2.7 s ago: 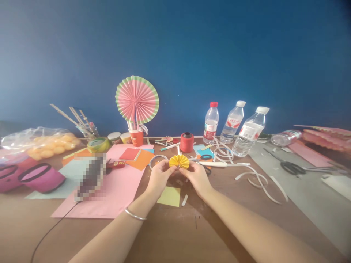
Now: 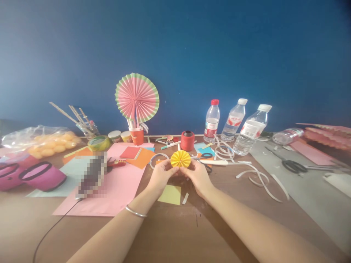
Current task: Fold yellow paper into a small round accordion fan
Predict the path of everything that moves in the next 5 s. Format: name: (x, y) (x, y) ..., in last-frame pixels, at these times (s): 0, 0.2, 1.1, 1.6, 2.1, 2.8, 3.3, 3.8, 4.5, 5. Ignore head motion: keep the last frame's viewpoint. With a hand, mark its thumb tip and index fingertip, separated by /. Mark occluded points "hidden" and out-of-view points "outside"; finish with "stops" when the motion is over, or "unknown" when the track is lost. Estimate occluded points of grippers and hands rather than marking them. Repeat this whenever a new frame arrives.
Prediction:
small yellow pleated paper fan: (180, 159) (180, 160) (163, 153) (182, 161) (184, 163) (177, 164) (177, 165) (182, 162) stops
pale yellow paper square: (171, 194) (171, 194) (171, 194) (171, 194) (171, 194) (171, 194) (171, 194) (171, 196) (174, 186) (172, 183)
left hand: (180, 168)/(178, 162) (179, 168)/(178, 162) (164, 161)/(165, 159) (179, 169)/(175, 159) (152, 162)/(154, 152) (167, 168)/(168, 171) (166, 170)/(171, 170) (165, 190)/(169, 182) (169, 178)/(173, 180) (167, 179)/(170, 182)
right hand: (181, 168)/(180, 164) (180, 169)/(180, 163) (178, 172)/(176, 171) (185, 165)/(182, 163) (188, 162)/(188, 159) (186, 164)/(186, 161) (186, 167)/(184, 160) (188, 168)/(184, 161) (177, 178)/(175, 180) (177, 178)/(174, 180)

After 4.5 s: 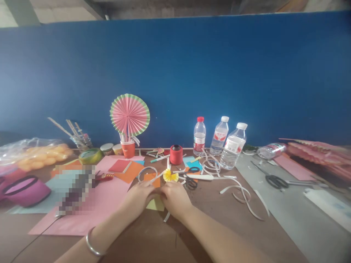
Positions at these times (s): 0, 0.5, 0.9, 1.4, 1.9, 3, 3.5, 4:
pale yellow paper square: (156, 202) (154, 200) (152, 201) (154, 201) (153, 201) (139, 165) stops
small orange paper square: (152, 179) (152, 179) (152, 179) (152, 179) (152, 179) (152, 182) (153, 192) (154, 197)
left hand: (154, 194)/(158, 196) (152, 194)/(156, 198) (153, 194)/(156, 198) (152, 195)/(151, 201) (152, 197)/(156, 196) (148, 188)/(152, 187) (149, 191)/(152, 183) (149, 193)/(153, 190)
right hand: (163, 194)/(160, 196) (162, 193)/(160, 196) (163, 195)/(160, 198) (163, 197)/(163, 199) (165, 196)/(163, 196) (152, 216)/(151, 191) (153, 211)/(155, 203) (163, 197)/(160, 184)

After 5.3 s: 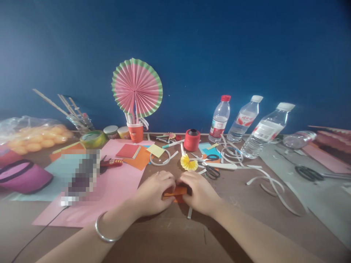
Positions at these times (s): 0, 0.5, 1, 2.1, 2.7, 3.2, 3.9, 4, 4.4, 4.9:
small orange paper square: (176, 191) (173, 189) (176, 189) (178, 185) (179, 186) (181, 187) (178, 186) (178, 187) (179, 186) (180, 183)
left hand: (169, 195)/(171, 194) (169, 188)/(174, 183) (176, 185)/(176, 189) (175, 180)/(171, 180) (176, 181)/(175, 182) (175, 180)/(174, 179) (174, 180)/(176, 180) (174, 180)/(176, 180) stops
right hand: (186, 193)/(180, 190) (179, 188)/(179, 187) (180, 185)/(180, 169) (180, 184)/(179, 186) (181, 182)/(179, 183) (181, 182)/(180, 184) (181, 184)/(179, 184) (180, 185)/(179, 184) (181, 186)/(179, 185) (181, 181)/(178, 179)

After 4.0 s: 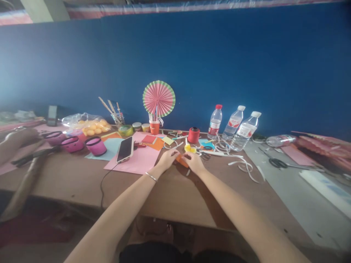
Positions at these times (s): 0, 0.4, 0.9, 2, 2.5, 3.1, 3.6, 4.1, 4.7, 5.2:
small orange paper square: (182, 160) (182, 161) (183, 158) (188, 155) (188, 155) (186, 153) (185, 149) (186, 149) (186, 149) (184, 153)
left hand: (179, 154)/(181, 155) (179, 155)/(180, 155) (181, 155)/(181, 154) (184, 150)/(184, 149) (183, 150)/(184, 149) (181, 149)/(181, 147) (179, 151)/(182, 146) (180, 150)/(183, 146) (180, 150)/(183, 146) (178, 149)/(180, 148)
right hand: (183, 157)/(182, 157) (183, 157)/(182, 158) (184, 154)/(182, 155) (188, 149)/(186, 149) (188, 150)/(186, 149) (187, 150)/(186, 151) (192, 147)/(191, 147) (193, 147)/(192, 147) (193, 147)/(193, 147) (191, 150)/(192, 150)

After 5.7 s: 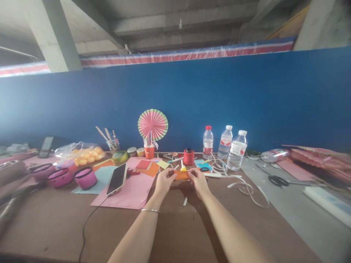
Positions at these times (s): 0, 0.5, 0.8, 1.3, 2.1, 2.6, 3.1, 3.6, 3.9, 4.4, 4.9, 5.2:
small orange paper square: (182, 175) (180, 175) (182, 177) (183, 187) (185, 187) (180, 187) (182, 187) (178, 188) (174, 189) (184, 204) (195, 208) (196, 201)
white utility knife: (213, 175) (213, 175) (213, 175) (213, 175) (213, 175) (213, 175) (213, 175) (203, 173) (205, 172) (207, 161) (203, 166) (203, 172)
left hand: (177, 175)/(176, 171) (174, 173)/(174, 172) (175, 178)/(176, 177) (176, 188)/(179, 190) (174, 194)/(181, 190) (175, 194)/(181, 190) (175, 193)/(179, 189) (175, 190)/(176, 186) (173, 184)/(174, 185) (184, 198)/(186, 201) (194, 200)/(199, 203) (197, 204)/(202, 197)
right hand: (188, 172)/(189, 172) (188, 172)/(189, 173) (189, 178)/(189, 179) (192, 190)/(188, 192) (191, 187)/(191, 190) (185, 189)/(185, 189) (187, 185)/(187, 187) (207, 173)/(203, 170) (211, 175)/(209, 174) (213, 167)/(210, 168) (208, 168)/(205, 167) (210, 175)/(207, 173)

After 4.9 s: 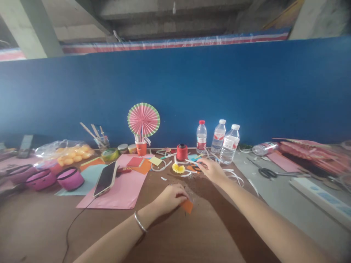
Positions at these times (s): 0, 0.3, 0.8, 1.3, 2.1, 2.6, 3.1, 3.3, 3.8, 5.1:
small orange paper square: (186, 205) (187, 198) (186, 193) (181, 187) (181, 188) (180, 188) (181, 188) (182, 188) (181, 187) (184, 190)
white utility knife: (195, 163) (195, 168) (197, 174) (198, 182) (194, 183) (196, 181) stops
left hand: (186, 197)/(190, 200) (189, 202)/(194, 194) (185, 193)/(188, 190) (180, 181)/(180, 188) (181, 195)/(181, 192) (183, 201)/(185, 187) (184, 202)/(185, 188) (188, 206)/(186, 188) (194, 217)/(187, 189) (194, 221)/(189, 192)
right hand: (200, 164)/(197, 163) (202, 171)/(199, 169) (205, 176)/(202, 175) (205, 182)/(203, 181) (202, 185)/(200, 185) (203, 182)/(200, 182) stops

